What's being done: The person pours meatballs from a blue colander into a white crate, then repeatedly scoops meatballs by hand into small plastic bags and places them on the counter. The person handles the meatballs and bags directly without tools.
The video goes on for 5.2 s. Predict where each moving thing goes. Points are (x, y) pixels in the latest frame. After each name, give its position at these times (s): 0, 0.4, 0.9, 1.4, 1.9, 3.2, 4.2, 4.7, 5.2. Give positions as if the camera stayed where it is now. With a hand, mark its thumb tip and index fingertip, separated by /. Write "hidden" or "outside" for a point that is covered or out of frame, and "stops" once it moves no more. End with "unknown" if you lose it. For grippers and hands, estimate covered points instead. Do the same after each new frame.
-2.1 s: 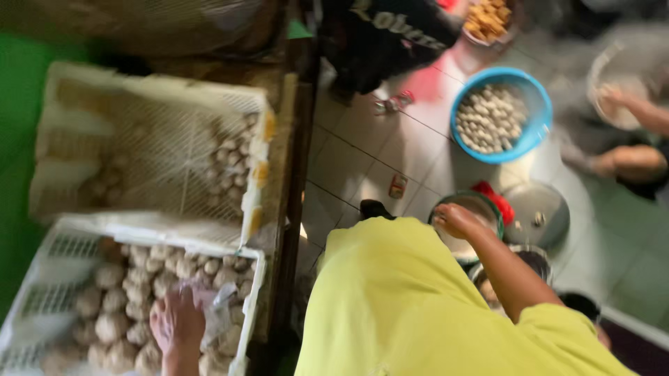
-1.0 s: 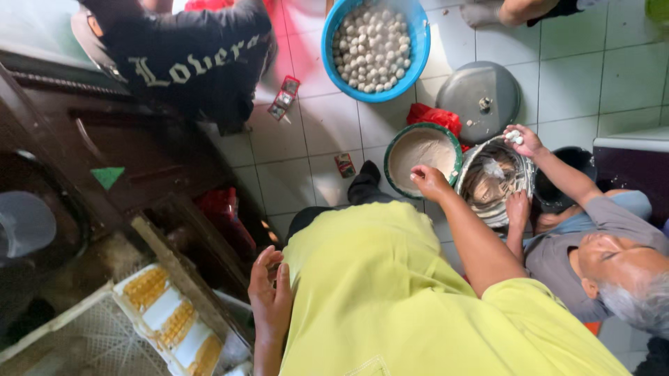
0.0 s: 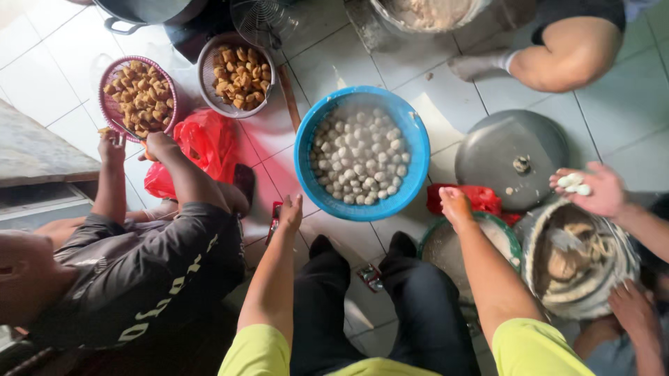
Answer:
blue plastic colander: (362, 154) (357, 155) (361, 191) (402, 306) outside outside outside outside outside
batch of small grey meatballs: (360, 157) (356, 155) (355, 191) (378, 310) outside outside outside outside outside
left hand: (304, 184)/(288, 183) (291, 137)/(303, 140) (266, 212)/(279, 219) outside outside outside unknown
right hand: (434, 176)/(433, 179) (409, 111)/(411, 133) (437, 143)/(443, 161) (534, 182)/(537, 171) outside outside outside outside outside

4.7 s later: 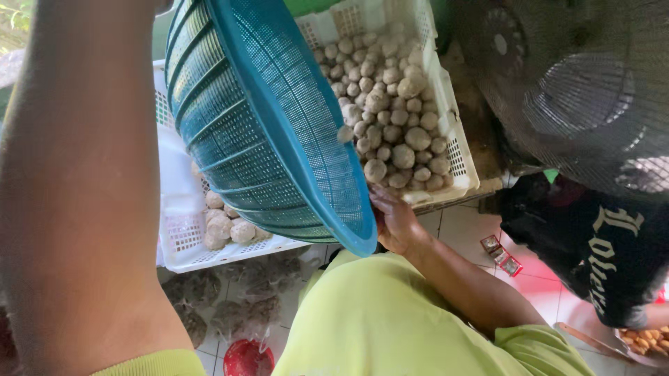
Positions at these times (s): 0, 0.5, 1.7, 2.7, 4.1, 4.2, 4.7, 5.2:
blue plastic colander: (272, 123) (268, 124) outside outside hidden hidden hidden hidden
right hand: (371, 191)/(353, 179) (369, 195)/(356, 185) outside outside outside outside (342, 184)/(340, 169) (344, 202)/(339, 188)

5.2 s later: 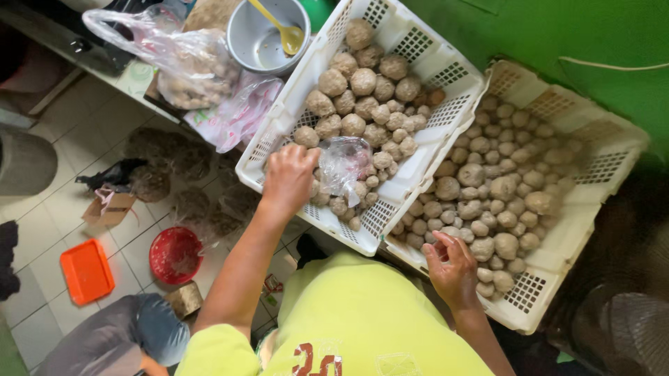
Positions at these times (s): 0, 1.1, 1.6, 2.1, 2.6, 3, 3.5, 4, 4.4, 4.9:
small clear plastic bag: (344, 167) (344, 167) (364, 159) (373, 120) (362, 142) (373, 154) (371, 150) (359, 172) (355, 191) (385, 169)
left hand: (305, 171)/(316, 151) (312, 165)/(314, 147) (355, 174)/(361, 146) (358, 133)/(355, 133) (329, 155)/(333, 156) (330, 154)/(346, 150) (343, 156)/(349, 149) (353, 118)/(346, 119) (366, 154)/(378, 144) (372, 259)/(380, 255)
right hand: (427, 245)/(435, 232) (454, 240)/(466, 233) (387, 223)/(396, 211) (408, 209)/(418, 199) (431, 167)/(435, 157) (407, 189)/(382, 170) (379, 177)/(361, 174) (365, 204)/(347, 186) (357, 193)/(356, 190) (447, 158)/(424, 133)

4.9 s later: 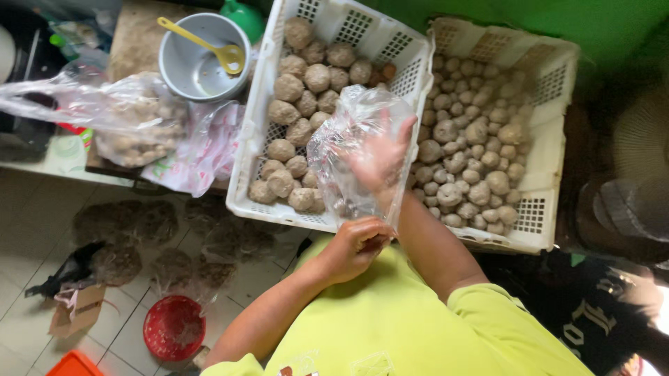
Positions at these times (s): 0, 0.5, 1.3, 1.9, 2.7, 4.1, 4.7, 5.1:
small clear plastic bag: (361, 155) (454, 166) (504, 210) (445, 156) (498, 132) (545, 211) (450, 156) (381, 147)
left hand: (386, 243)/(393, 235) (416, 231)/(416, 188) (306, 192)/(297, 182) (281, 177)/(269, 173) (282, 178)/(274, 177) (293, 179)/(284, 177) (270, 174)/(261, 161) (255, 154)/(233, 143)
right hand: (416, 122)/(382, 109) (538, 137)/(498, 112) (492, 176)/(501, 172) (424, 137)/(433, 136) (500, 114)/(505, 114) (544, 218)/(542, 205) (444, 148)/(438, 145) (364, 152)/(359, 148)

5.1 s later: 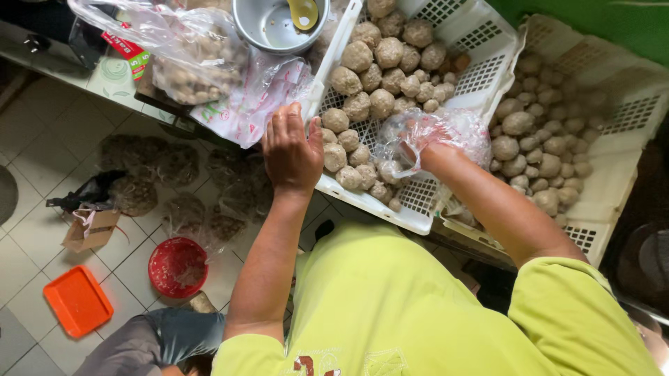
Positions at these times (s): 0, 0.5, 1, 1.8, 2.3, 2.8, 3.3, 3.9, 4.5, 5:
small clear plastic bag: (431, 141) (402, 119) (518, 90) (411, 130) (424, 137) (443, 141) (430, 137) (457, 111) (418, 145) (416, 148)
left hand: (317, 119)/(297, 103) (316, 116)/(295, 102) (319, 119)/(299, 107) (321, 122)/(301, 106) (321, 122)/(301, 107) (318, 127)/(298, 111) (316, 125)/(298, 112) (319, 125)/(301, 112) (321, 125)/(305, 114) (328, 129)/(313, 115)
right hand: (411, 141)/(407, 137) (369, 117)/(361, 100) (513, 68)/(508, 56) (379, 140)/(381, 137) (414, 119)/(412, 117) (436, 128)/(433, 131) (411, 138)/(412, 123) (457, 108)/(457, 106) (402, 146)/(403, 145) (395, 132)/(392, 129)

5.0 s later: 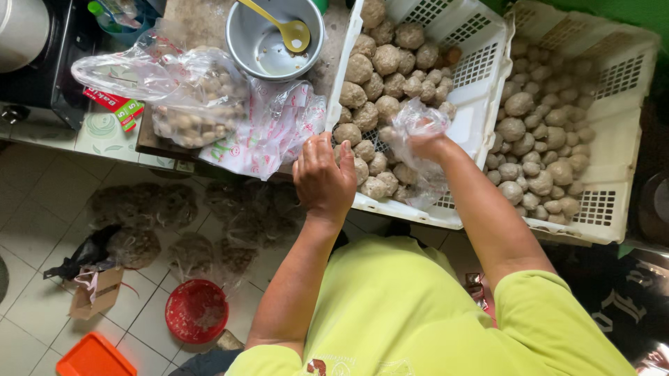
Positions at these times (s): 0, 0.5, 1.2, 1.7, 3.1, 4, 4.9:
small clear plastic bag: (420, 144) (538, 129) (509, 82) (432, 86) (438, 99) (360, 161) (391, 169)
left hand: (345, 144)/(327, 133) (341, 142)/(324, 134) (335, 142)/(308, 138) (364, 158)/(341, 150) (383, 180)/(382, 172) (350, 189)/(345, 169) (362, 196)/(353, 173)
right hand: (398, 133)/(392, 130) (516, 117)/(511, 111) (508, 78)/(503, 68) (420, 91)/(419, 82) (416, 93)/(417, 95) (345, 177)/(339, 171) (386, 179)/(377, 175)

